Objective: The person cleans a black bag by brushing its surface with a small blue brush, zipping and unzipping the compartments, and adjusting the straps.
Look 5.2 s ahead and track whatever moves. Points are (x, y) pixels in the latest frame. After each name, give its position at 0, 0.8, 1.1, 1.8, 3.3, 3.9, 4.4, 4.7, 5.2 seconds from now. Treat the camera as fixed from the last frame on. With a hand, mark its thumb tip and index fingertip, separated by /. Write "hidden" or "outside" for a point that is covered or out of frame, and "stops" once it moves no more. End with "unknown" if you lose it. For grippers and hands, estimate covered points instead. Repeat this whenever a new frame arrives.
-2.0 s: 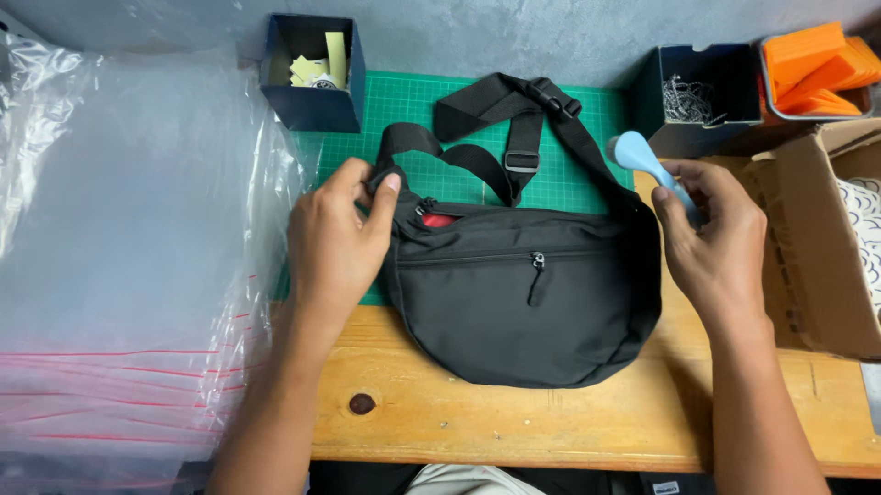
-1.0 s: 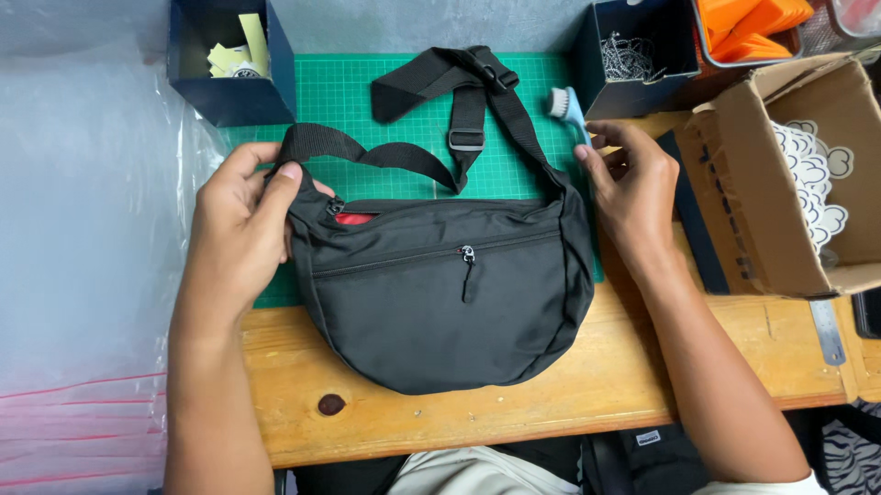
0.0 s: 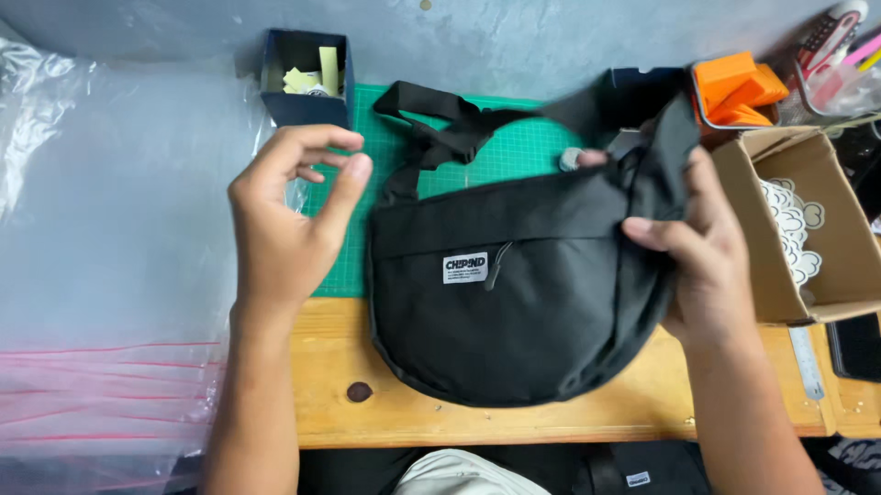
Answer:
black sling bag with strap: (512, 286) (479, 307) (483, 316) (455, 309) (454, 332) (455, 331) (454, 331) (460, 335) (459, 339)
left hand: (358, 160)/(354, 148) (405, 241)/(375, 211) (403, 208)/(379, 196) (320, 205)/(323, 186) (344, 202)/(321, 178) (263, 145)/(231, 155) (297, 161)/(291, 145) (305, 148)/(310, 177) (310, 143)/(312, 116)
right hand: (627, 228)/(642, 137) (575, 233)/(607, 211) (476, 189)/(470, 143) (657, 104)/(641, 125) (571, 150)/(578, 123) (654, 120)/(685, 118) (647, 115)/(642, 77) (645, 106)/(597, 120) (562, 144)/(545, 119)

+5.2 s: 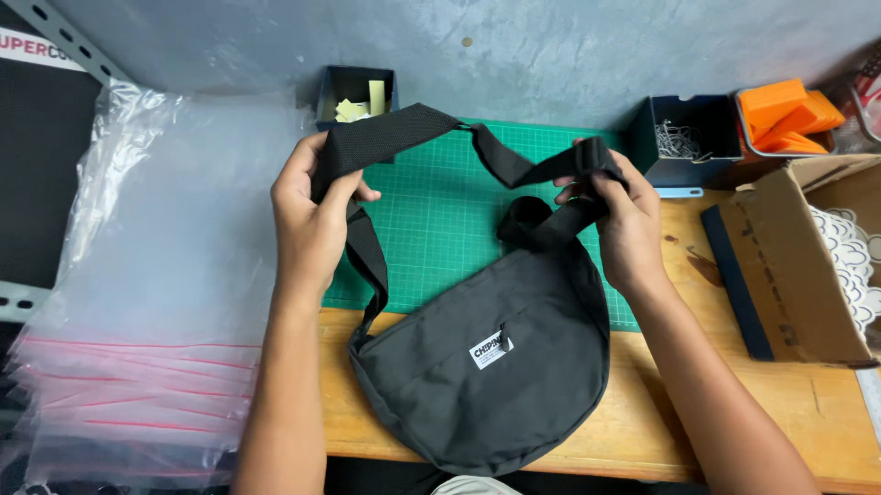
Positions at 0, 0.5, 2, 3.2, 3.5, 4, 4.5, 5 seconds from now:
black sling bag with strap: (486, 357) (484, 363) (504, 390) (514, 390) (513, 391) (510, 389) (525, 395) (533, 390)
left hand: (355, 168)/(359, 144) (294, 135)/(307, 133) (371, 152)/(391, 167) (491, 248)/(492, 210) (456, 230)/(465, 223) (450, 209)/(457, 191) (538, 288)/(517, 186) (464, 231)/(472, 198)
right hand: (594, 171)/(578, 147) (551, 192)/(549, 175) (493, 265)/(492, 212) (551, 216)/(544, 160) (541, 210)/(541, 176) (521, 219)/(537, 156) (555, 190)/(560, 181) (616, 193)/(585, 162)

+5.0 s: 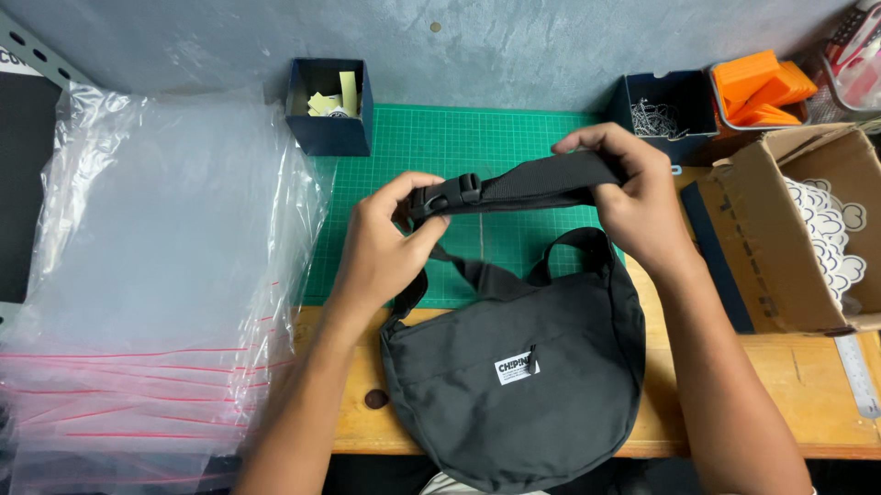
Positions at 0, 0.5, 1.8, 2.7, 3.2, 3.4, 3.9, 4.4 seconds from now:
black sling bag with strap: (516, 377) (503, 370) (499, 364) (502, 365) (502, 369) (503, 369) (503, 374) (501, 365)
left hand: (441, 221)/(446, 188) (421, 217)/(435, 175) (413, 232)/(418, 231) (387, 246)/(407, 221) (426, 252)/(433, 203) (417, 252)/(440, 205) (444, 254)/(453, 223) (455, 235)/(457, 213)
right hand: (591, 175)/(558, 145) (532, 199)/(519, 196) (556, 226)/(534, 204) (545, 239)/(541, 223) (546, 238)/(540, 228) (551, 232)/(538, 222) (550, 236)/(542, 208) (502, 290)/(507, 284)

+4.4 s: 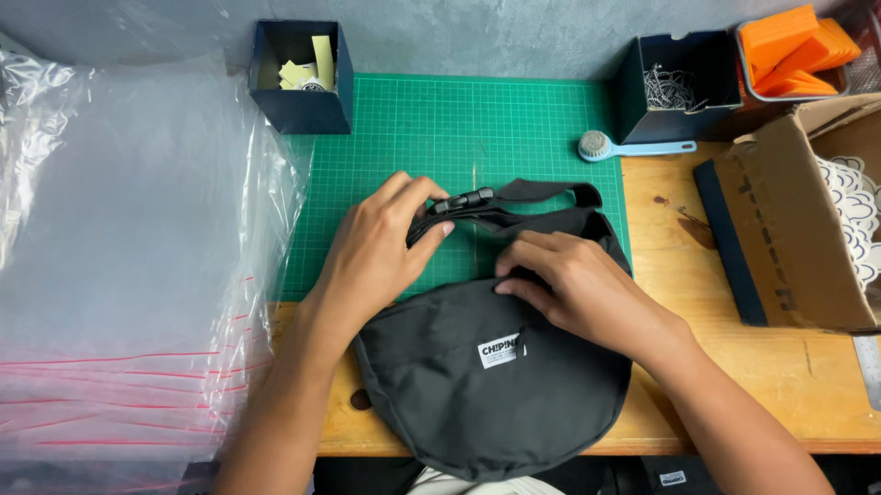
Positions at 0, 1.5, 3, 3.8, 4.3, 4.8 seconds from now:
black sling bag with strap: (496, 368) (494, 345) (488, 342) (474, 324) (479, 320) (483, 307)
left hand: (444, 225)/(447, 200) (451, 280)/(468, 262) (459, 268)/(433, 259) (446, 230)/(418, 238) (443, 215)/(416, 226) (445, 217)/(419, 221)
right hand: (497, 286)/(503, 279) (540, 262)/(547, 257) (567, 263)/(564, 264) (555, 249)/(558, 265) (557, 242)/(556, 258) (552, 226)/(553, 233)

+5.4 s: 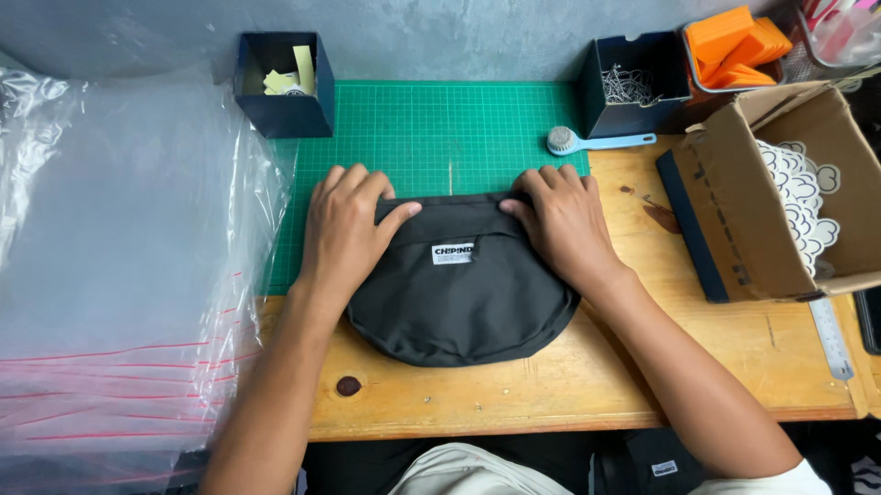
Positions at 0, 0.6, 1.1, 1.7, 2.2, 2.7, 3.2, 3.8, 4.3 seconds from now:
black sling bag with strap: (458, 279) (462, 273) (459, 263) (450, 264) (452, 263) (452, 263) (452, 263) (457, 276) (438, 277)
small metal safety pin: hidden hidden hidden hidden hidden hidden (612, 85) (548, 190) (532, 172)
left hand: (415, 213)/(388, 203) (479, 288)/(467, 222) (472, 270)/(454, 206) (524, 241)/(523, 186) (535, 236)/(541, 179) (536, 234)/(539, 181) (536, 236)/(544, 189) (542, 249)/(551, 237) (517, 222)/(534, 205)
right hand: (504, 208)/(518, 195) (474, 278)/(474, 221) (470, 250)/(489, 196) (548, 197)/(552, 175) (635, 70)/(629, 64) (649, 70)/(637, 71) (645, 121)/(611, 117) (559, 197)/(553, 201) (538, 201)/(535, 186)

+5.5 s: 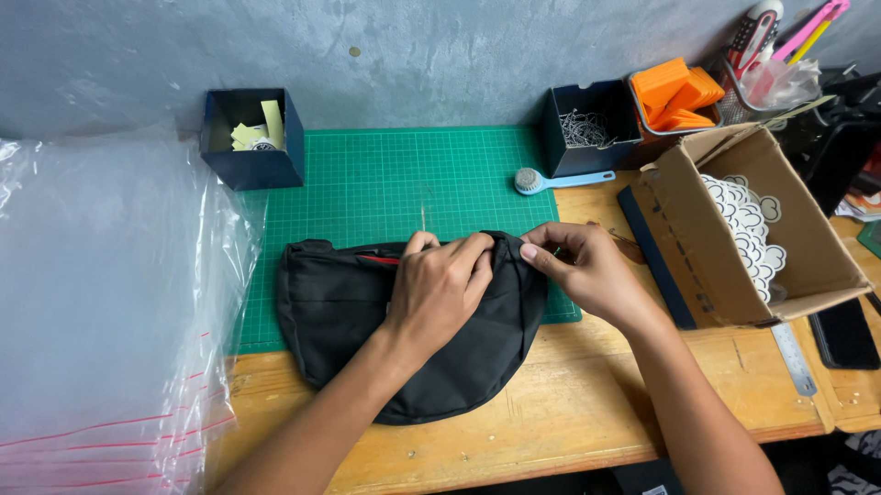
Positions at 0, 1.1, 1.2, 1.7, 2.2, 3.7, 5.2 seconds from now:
right hand: (523, 248)/(517, 254) (504, 257)/(502, 259) (504, 260)/(505, 260) (513, 265)/(519, 269) (512, 269)/(520, 274) (504, 250)/(495, 247) (524, 246)/(516, 245)

